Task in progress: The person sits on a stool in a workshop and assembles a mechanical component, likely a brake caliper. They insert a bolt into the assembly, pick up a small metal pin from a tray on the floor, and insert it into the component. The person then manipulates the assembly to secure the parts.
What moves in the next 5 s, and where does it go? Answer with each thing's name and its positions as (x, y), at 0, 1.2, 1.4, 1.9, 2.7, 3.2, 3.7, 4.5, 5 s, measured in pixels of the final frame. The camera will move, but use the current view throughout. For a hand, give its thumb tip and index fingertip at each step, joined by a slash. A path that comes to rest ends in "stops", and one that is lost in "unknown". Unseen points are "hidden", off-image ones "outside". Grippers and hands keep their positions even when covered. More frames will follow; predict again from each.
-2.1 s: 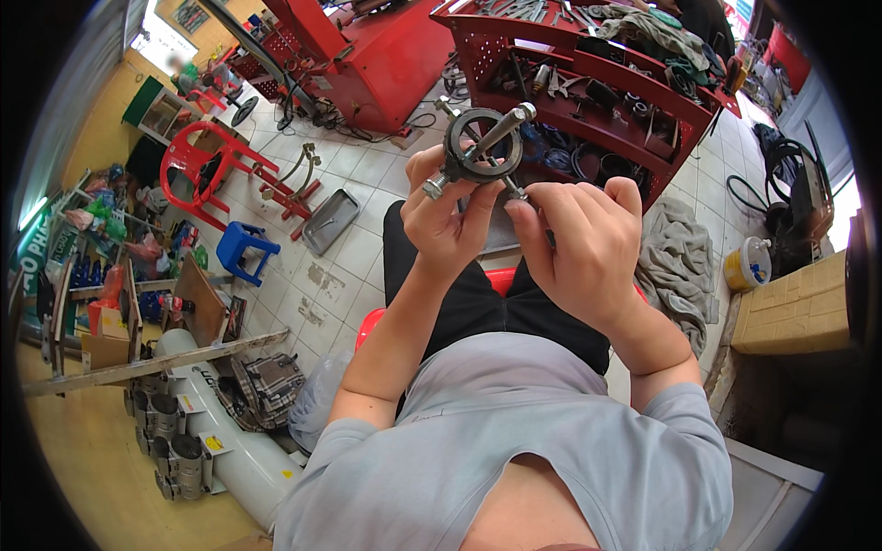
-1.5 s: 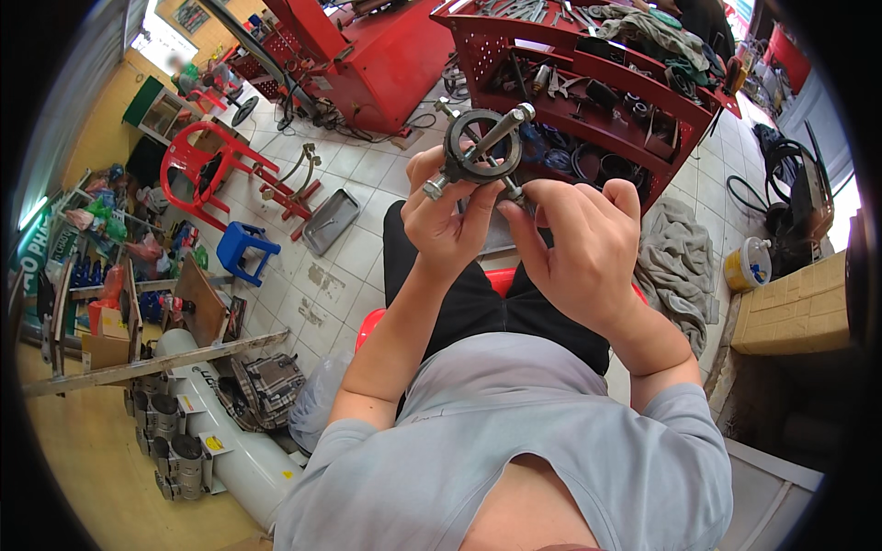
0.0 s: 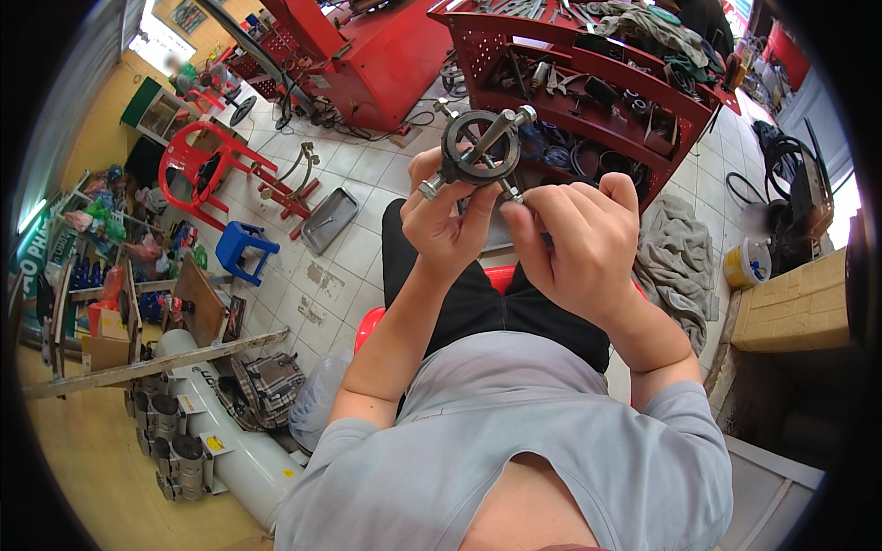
metal ring assembly with bolts and central rod: (480, 147) (485, 149) (484, 149) (489, 146) (477, 138) (475, 144) (477, 149) (472, 155) (515, 156)
left hand: (497, 186)/(485, 176) (500, 188)/(487, 178) (498, 188)/(488, 179) (501, 186)/(492, 177) (493, 168)/(485, 161) (461, 152)/(478, 139) (442, 151)/(471, 138) (417, 155)/(461, 139) (478, 162)/(501, 152)
right hand: (508, 212)/(535, 206) (508, 212)/(539, 210) (512, 208)/(542, 208) (512, 207)/(545, 217) (503, 211)/(518, 168) (508, 204)/(497, 145) (508, 202)/(504, 181) (518, 168)/(541, 130) (491, 187)/(507, 115)

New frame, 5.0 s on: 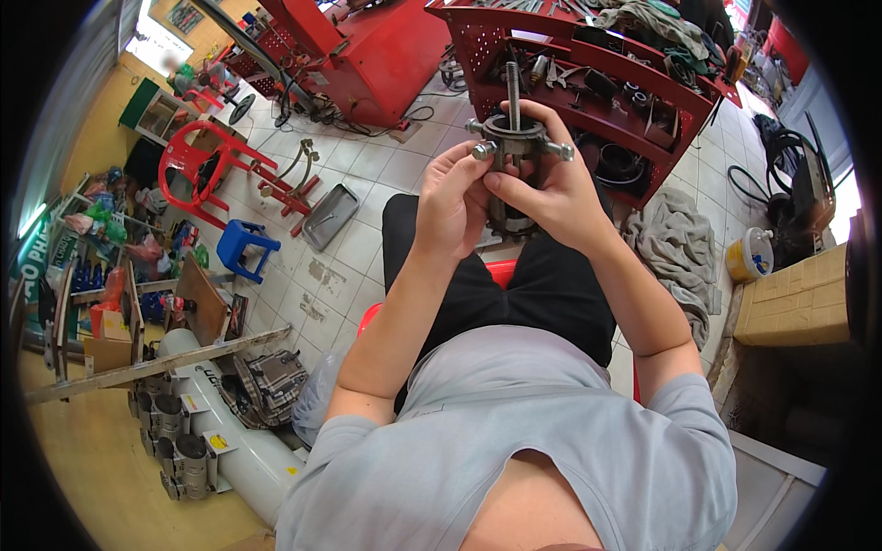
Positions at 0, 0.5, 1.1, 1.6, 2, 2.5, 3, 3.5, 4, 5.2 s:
metal ring assembly with bolts and central rod: (514, 149) (536, 143) (542, 149) (543, 150) (534, 146) (529, 147) (532, 148) (538, 148) (519, 150) (493, 173)
left hand: (477, 156)/(500, 145) (493, 161)/(490, 145) (503, 171)/(492, 154) (497, 166)/(493, 152) (495, 161)/(488, 156) (491, 168)/(487, 152) (494, 169)/(489, 151) (502, 166)/(492, 149) (469, 171)/(480, 134) (503, 177)/(512, 181)
right hand: (490, 180)/(506, 108) (509, 174)/(538, 105) (508, 179)/(558, 94) (508, 182)/(565, 91) (506, 180)/(554, 93) (505, 184)/(546, 95) (513, 179)/(557, 89) (516, 178)/(576, 83) (495, 181)/(554, 83) (518, 116)/(518, 136)

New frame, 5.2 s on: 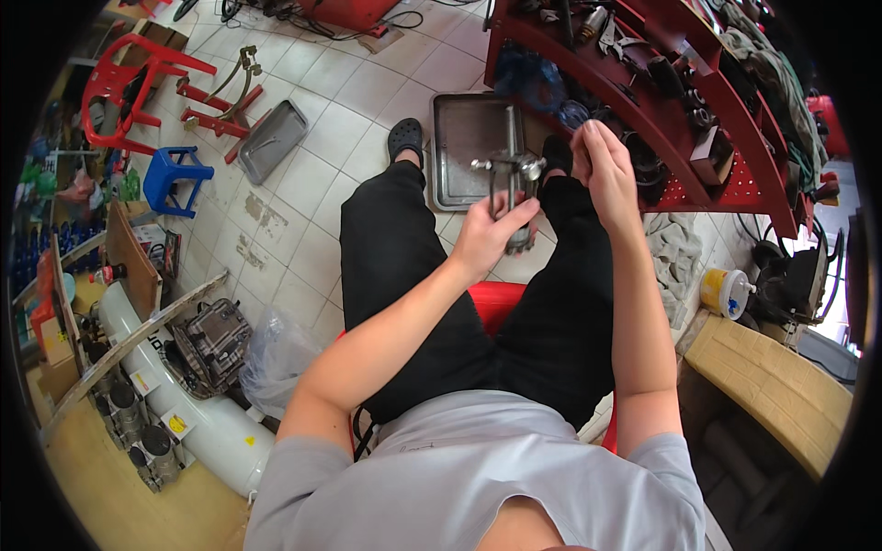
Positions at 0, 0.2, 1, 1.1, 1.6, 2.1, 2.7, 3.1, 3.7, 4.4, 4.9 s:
metal ring assembly with bolts and central rod: (514, 183) (522, 127) (515, 130) (509, 136) (504, 156) (501, 153) (502, 151) (502, 158) (507, 140) (520, 150) (487, 227)
small metal pin: hidden hidden hidden hidden hidden hidden hidden hidden (469, 147) (468, 80) (465, 179)
left hand: (529, 201)/(536, 200) (540, 166)/(531, 154) (478, 202)/(474, 190) (470, 192)/(470, 190) (447, 172)/(445, 171) (447, 151)/(446, 154) (445, 158)/(444, 160) (451, 160)/(449, 164) (469, 145)/(463, 144) (454, 93)/(465, 77) (459, 186)/(460, 170)
right hand: (587, 124)/(574, 151) (563, 135)/(544, 148) (504, 138)/(511, 129) (503, 145)/(510, 132) (496, 164)/(505, 155) (496, 163)/(505, 154) (495, 160)/(507, 151) (496, 166)/(506, 157) (499, 149)/(513, 138) (502, 180)/(517, 142) (469, 251)/(494, 215)

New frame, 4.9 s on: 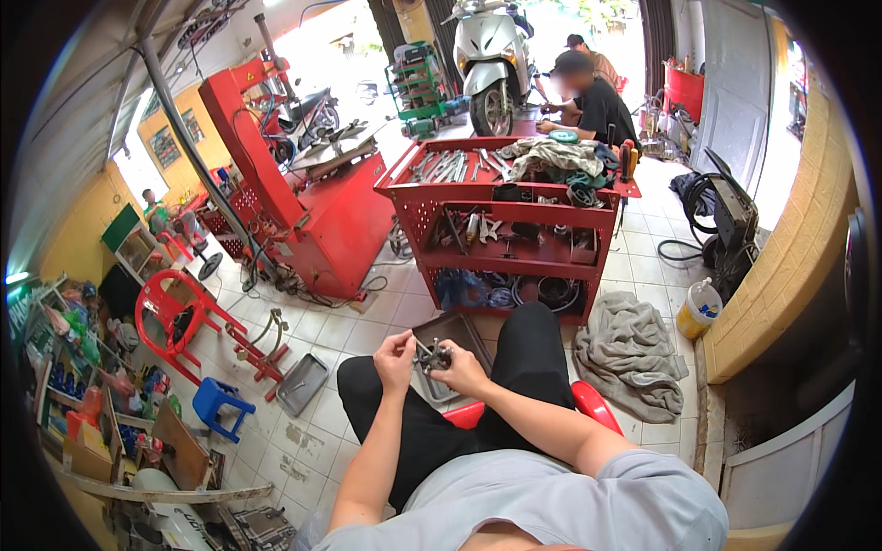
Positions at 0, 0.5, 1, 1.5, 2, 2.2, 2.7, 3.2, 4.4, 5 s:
small metal pin: (412, 335) (416, 339) (423, 319) (423, 324) (421, 322) (421, 325) (417, 328) (423, 324) hidden hidden
left hand: (410, 338)/(409, 332) (414, 341)/(415, 336) (424, 320)/(422, 321) (421, 327)/(421, 320) (421, 327)/(419, 320) (417, 327)/(416, 321) (411, 330)/(416, 320) (420, 331)/(420, 323) (424, 332)/(409, 316) (430, 341)/(426, 322)
right hand: (431, 373)/(438, 352) (431, 379)/(439, 358) (438, 360)/(447, 341) (437, 363)/(447, 342) (436, 364)/(446, 344) (435, 365)/(444, 342) (434, 367)/(443, 344) (435, 361)/(445, 340) (435, 369)/(439, 340) (438, 361)/(447, 335)

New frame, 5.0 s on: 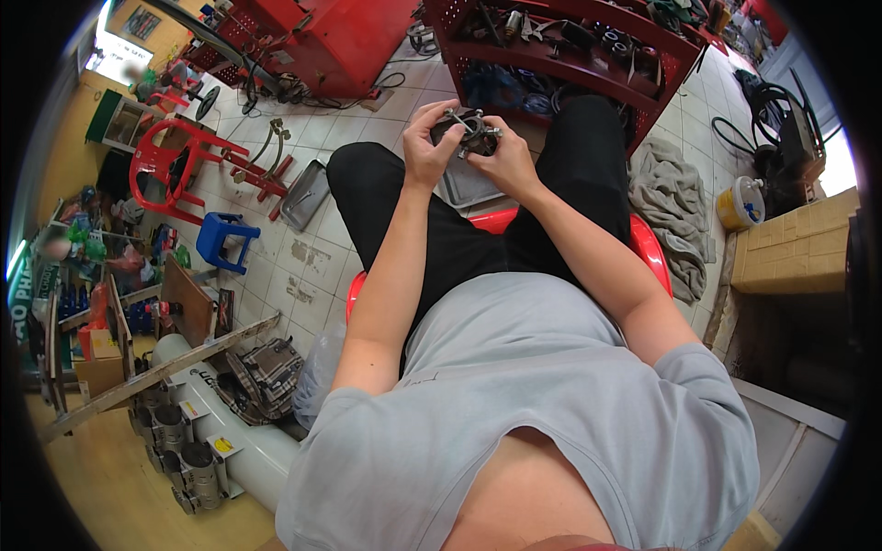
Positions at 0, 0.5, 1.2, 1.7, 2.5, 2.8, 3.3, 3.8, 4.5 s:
metal ring assembly with bolts and central rod: (473, 135) (468, 150) (472, 137) (468, 144) (475, 137) (473, 143) (496, 141) (465, 83) (465, 113)
left hand: (459, 126)/(454, 103) (475, 136)/(449, 95) (454, 127)/(438, 109) (475, 140)/(464, 105) (454, 127)/(449, 112) (468, 127)/(465, 105) (493, 124)/(476, 110) (473, 80)/(454, 65) (462, 100)/(430, 74)
right hand: (467, 155)/(480, 124) (463, 171)/(466, 135) (469, 157)/(476, 125) (464, 167)/(470, 131) (466, 158)/(475, 126) (464, 161)/(472, 129) (482, 168)/(488, 137) (462, 100)/(472, 81) (463, 128)/(463, 102)

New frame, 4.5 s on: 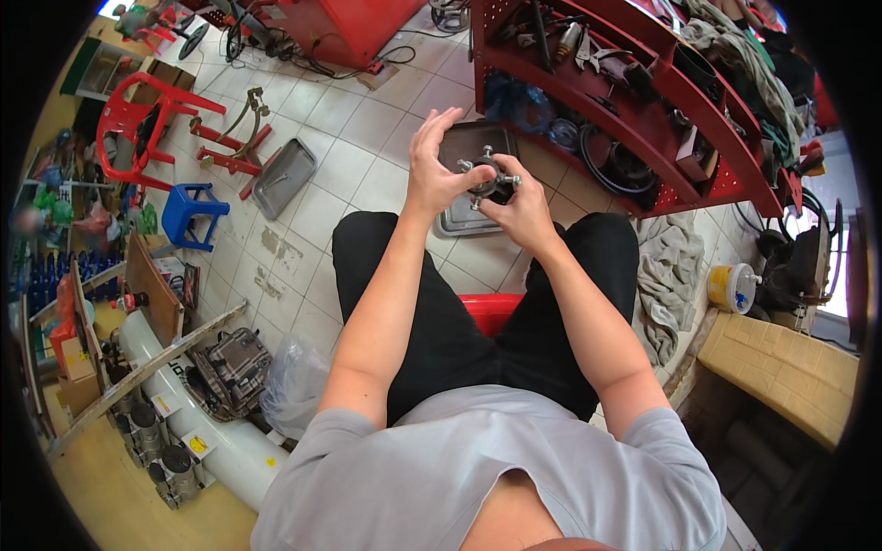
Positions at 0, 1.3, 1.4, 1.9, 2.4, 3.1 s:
metal ring assembly with bolts and central rod: (491, 180) (494, 178) (500, 174) (493, 176) (505, 162) (506, 159)
left hand: (494, 173)/(458, 113) (494, 182)/(463, 120) (490, 177)/(469, 127) (509, 181)/(502, 139) (434, 131)/(428, 122) outside/(317, 543)
right hand: (483, 202)/(492, 163) (490, 198)/(500, 156) (492, 194)/(503, 154) (489, 194)/(500, 155) (503, 184)/(513, 149) (499, 180)/(513, 147)

